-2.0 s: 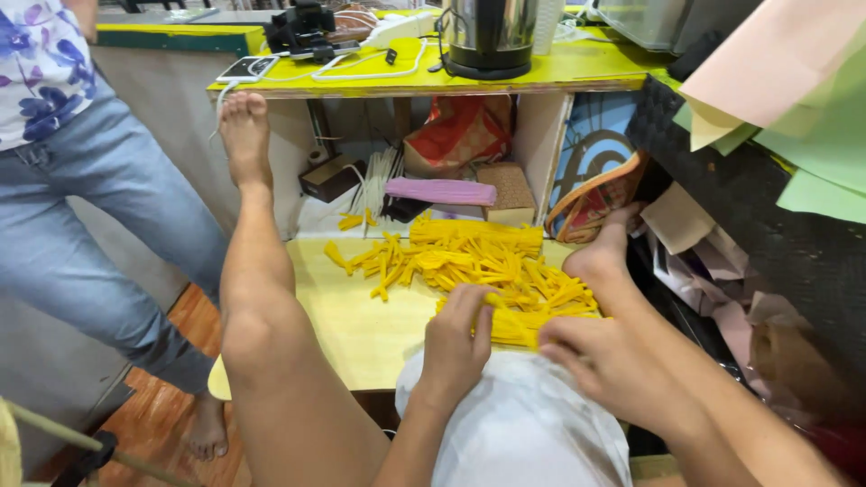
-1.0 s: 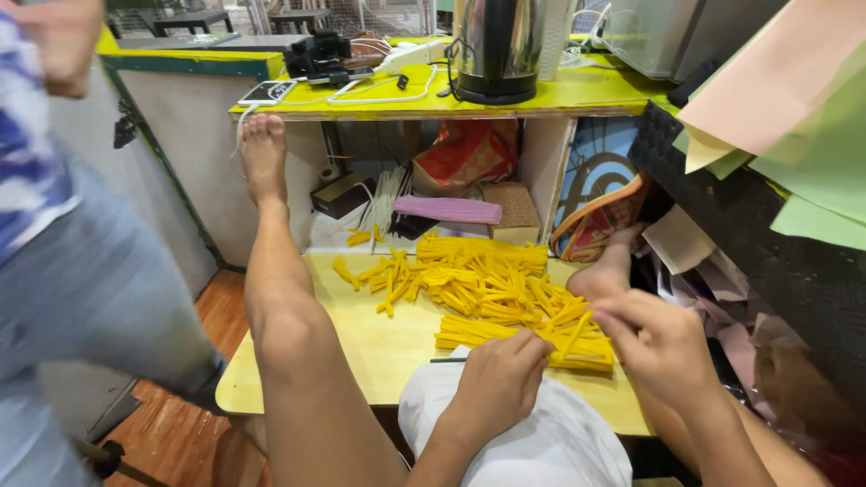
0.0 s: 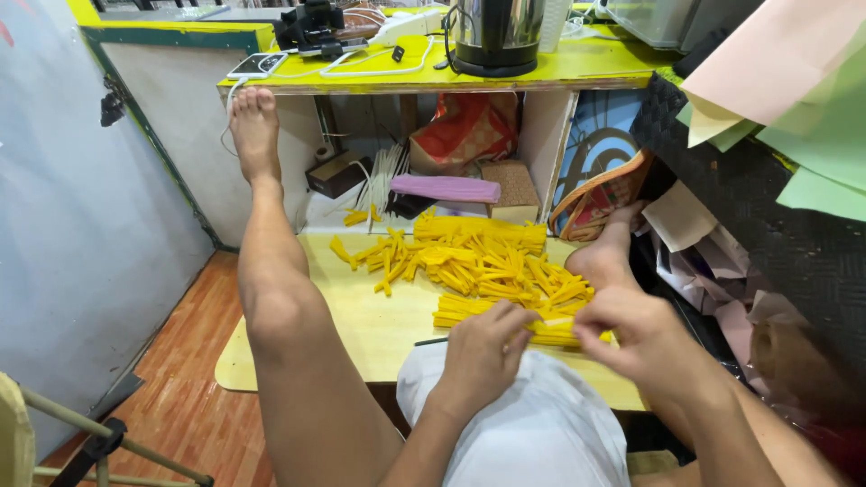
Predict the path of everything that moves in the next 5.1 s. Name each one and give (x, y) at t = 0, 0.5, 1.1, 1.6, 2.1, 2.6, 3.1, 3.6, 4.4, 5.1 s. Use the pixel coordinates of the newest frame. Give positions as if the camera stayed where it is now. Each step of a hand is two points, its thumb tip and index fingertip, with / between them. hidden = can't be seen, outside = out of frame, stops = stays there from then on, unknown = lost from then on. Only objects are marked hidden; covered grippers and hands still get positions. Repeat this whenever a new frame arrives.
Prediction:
thin wooden stick with dark green end: (487, 334) (488, 338) (490, 340) (487, 338) (516, 372) (565, 369) (515, 349) (492, 346) (533, 316) (559, 324)
small bunch of yellow pipe cleaners: (552, 326) (555, 324) (562, 327) (532, 315) (536, 377) (575, 370) (549, 342) (544, 340) (526, 315) (675, 260)
left hand: (528, 335)/(538, 325) (524, 335)/(537, 327) (534, 341)/(555, 333) (520, 324)/(531, 309) (538, 383)/(552, 376) (568, 377)/(573, 371) (552, 349)/(556, 339) (531, 352)/(529, 352) (535, 329)/(528, 315) (548, 339)/(553, 342)
right hand: (574, 334)/(581, 343) (564, 325)/(567, 334) (571, 323)/(579, 332) (541, 319)/(549, 330) (567, 378)/(569, 388) (600, 383)/(594, 388) (574, 335)/(584, 345) (559, 353)/(569, 353) (527, 332)/(528, 315) (688, 247)/(675, 251)

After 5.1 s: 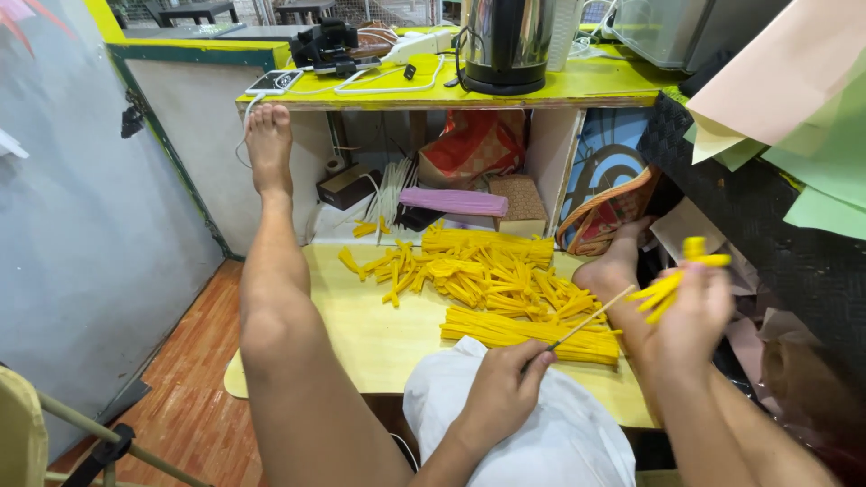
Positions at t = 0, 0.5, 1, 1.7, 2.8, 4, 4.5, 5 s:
thin wooden stick with dark green end: (562, 340) (525, 319) (601, 351) hidden (590, 326) (603, 306) (603, 305) (596, 309)
small bunch of long yellow pipe cleaners: hidden hidden (534, 328) (519, 314) (522, 336) (513, 326) stops
left hand: (550, 354)/(555, 357) (514, 314)/(520, 316) (526, 341)/(522, 330) (493, 289)/(509, 289) (442, 292)/(455, 291) (436, 291)/(445, 293) (429, 296)/(438, 293) (430, 292)/(441, 287)
right hand: (690, 265)/(677, 269) (535, 292)/(523, 287) (552, 331)/(557, 321) (542, 339)/(543, 334) (592, 340)/(603, 356) (607, 330)/(597, 327) (611, 325)/(613, 330) (601, 326)/(603, 342)

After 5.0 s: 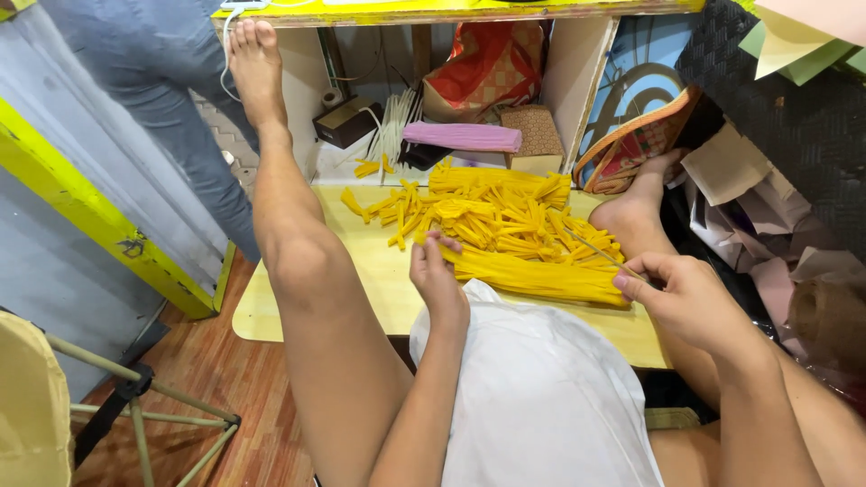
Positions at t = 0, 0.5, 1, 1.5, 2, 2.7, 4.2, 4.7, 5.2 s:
thin wooden stick with dark green end: (616, 261) (568, 279) (587, 279) (585, 271) (569, 274) (548, 277) (570, 294) (580, 287) (591, 270)
small bunch of long yellow pipe cleaners: (521, 272) (547, 290) (549, 276) (557, 279) (514, 292) (507, 287) (434, 274) (475, 300) (546, 277)
left hand: (433, 242)/(445, 237) (548, 276)/(554, 296) (544, 270)/(545, 298) (554, 280)/(553, 308) (482, 248)/(497, 259) (473, 246)/(489, 254) (352, 240)/(369, 236) (440, 243)/(458, 247) (535, 271)/(544, 293)
right hand: (620, 279)/(621, 296) (556, 279)/(561, 282) (569, 270)/(568, 263) (570, 276)/(566, 268) (585, 284)/(588, 268) (536, 293)/(530, 297) (669, 124)/(631, 135) (685, 131)/(607, 149) (694, 133)/(635, 142)

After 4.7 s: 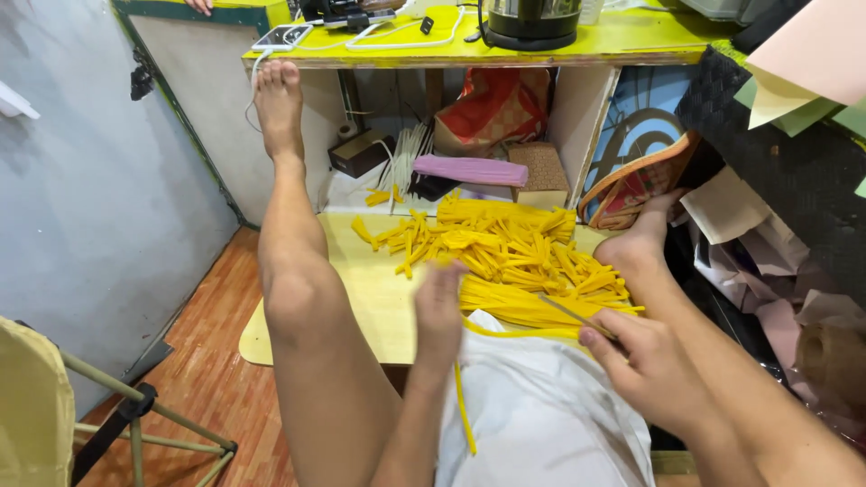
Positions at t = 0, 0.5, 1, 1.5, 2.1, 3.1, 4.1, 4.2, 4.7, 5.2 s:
thin wooden stick with dark green end: (585, 321) (595, 304) (585, 324) (600, 327) (612, 321) (545, 315) hidden hidden (546, 307) (581, 328)
small bunch of long yellow pipe cleaners: (480, 330) (551, 309) (554, 311) (570, 312) (548, 321) (494, 277) (557, 344) (543, 327) (468, 319) (483, 324)
left hand: (449, 274)/(465, 277) (540, 304)/(549, 325) (545, 302)/(551, 325) (563, 313)/(563, 345) (532, 292)/(542, 282) (506, 266)/(515, 280) (571, 367)/(583, 364) (553, 333)/(555, 337) (456, 272)/(462, 282) (500, 289)/(510, 305)
right hand: (683, 175)/(610, 189) (693, 177)/(637, 182) (676, 177)/(665, 176) (628, 207)/(645, 190) (613, 304)/(616, 306) (556, 334)/(565, 355) (604, 264)/(647, 212) (604, 261)/(647, 213) (654, 187)/(672, 215) (652, 176)/(597, 205)

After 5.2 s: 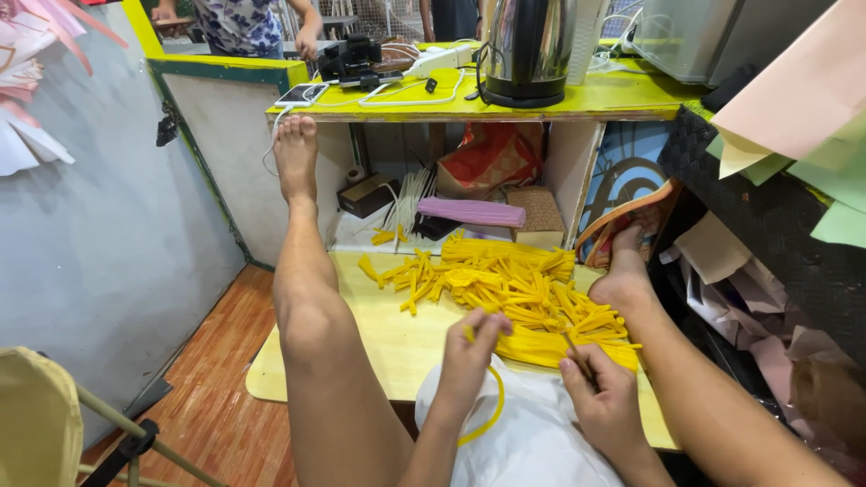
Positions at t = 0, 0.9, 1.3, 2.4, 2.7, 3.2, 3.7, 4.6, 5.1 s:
thin wooden stick with dark green end: (579, 360) (587, 365) (585, 358) (638, 368) (619, 328) (604, 292) (532, 339) (529, 327) (532, 345)
small bunch of long yellow pipe cleaners: (484, 352) (551, 355) (551, 344) (507, 327) (517, 326) (490, 308) (486, 312) (528, 339) (465, 306)
left hand: (499, 318)/(509, 333) (561, 353)/(575, 362) (559, 344)/(557, 361) (516, 327)/(524, 335) (527, 328)/(536, 328) (507, 298)/(510, 301) (503, 301)/(483, 332) (530, 336)/(532, 334) (484, 299)/(468, 334)
right hand: (637, 215)/(589, 241) (653, 222)/(608, 226) (676, 193)/(646, 210) (670, 194)/(672, 193) (647, 210)/(648, 213) (602, 300)/(588, 294) (538, 351)/(530, 353) (537, 340)/(527, 353) (536, 352)/(529, 361)

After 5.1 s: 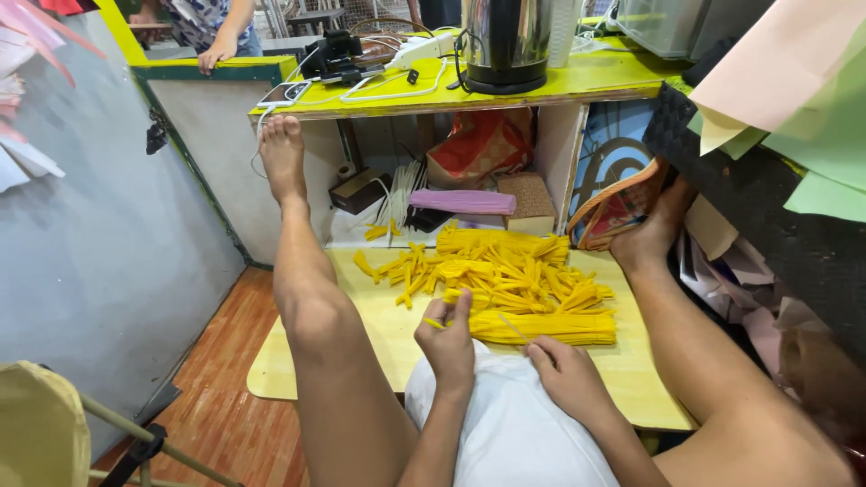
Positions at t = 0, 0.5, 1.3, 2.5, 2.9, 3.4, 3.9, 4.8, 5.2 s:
thin wooden stick with dark green end: (524, 338) (565, 320) (561, 319) (531, 360) (526, 374) (547, 348) (562, 329) (572, 331) (551, 340)
small bunch of long yellow pipe cleaners: (453, 303) (507, 322) (519, 361) (485, 321) (483, 318) (476, 308) (541, 330) (528, 312) (517, 316)
left hand: (472, 294)/(458, 331) (517, 316)/(510, 305) (546, 350)/(540, 345) (478, 304)/(489, 303) (475, 298)/(481, 295) (464, 299)/(480, 293) (535, 326)/(535, 329) (506, 309)/(514, 320) (506, 310)/(512, 318)
right hand: (528, 345)/(522, 354) (554, 330)/(559, 349) (557, 336)/(576, 356) (513, 371)/(511, 354) (499, 393)/(497, 385) (664, 179)/(686, 149) (542, 348)/(554, 348) (560, 338)/(553, 339) (535, 342)/(532, 345)

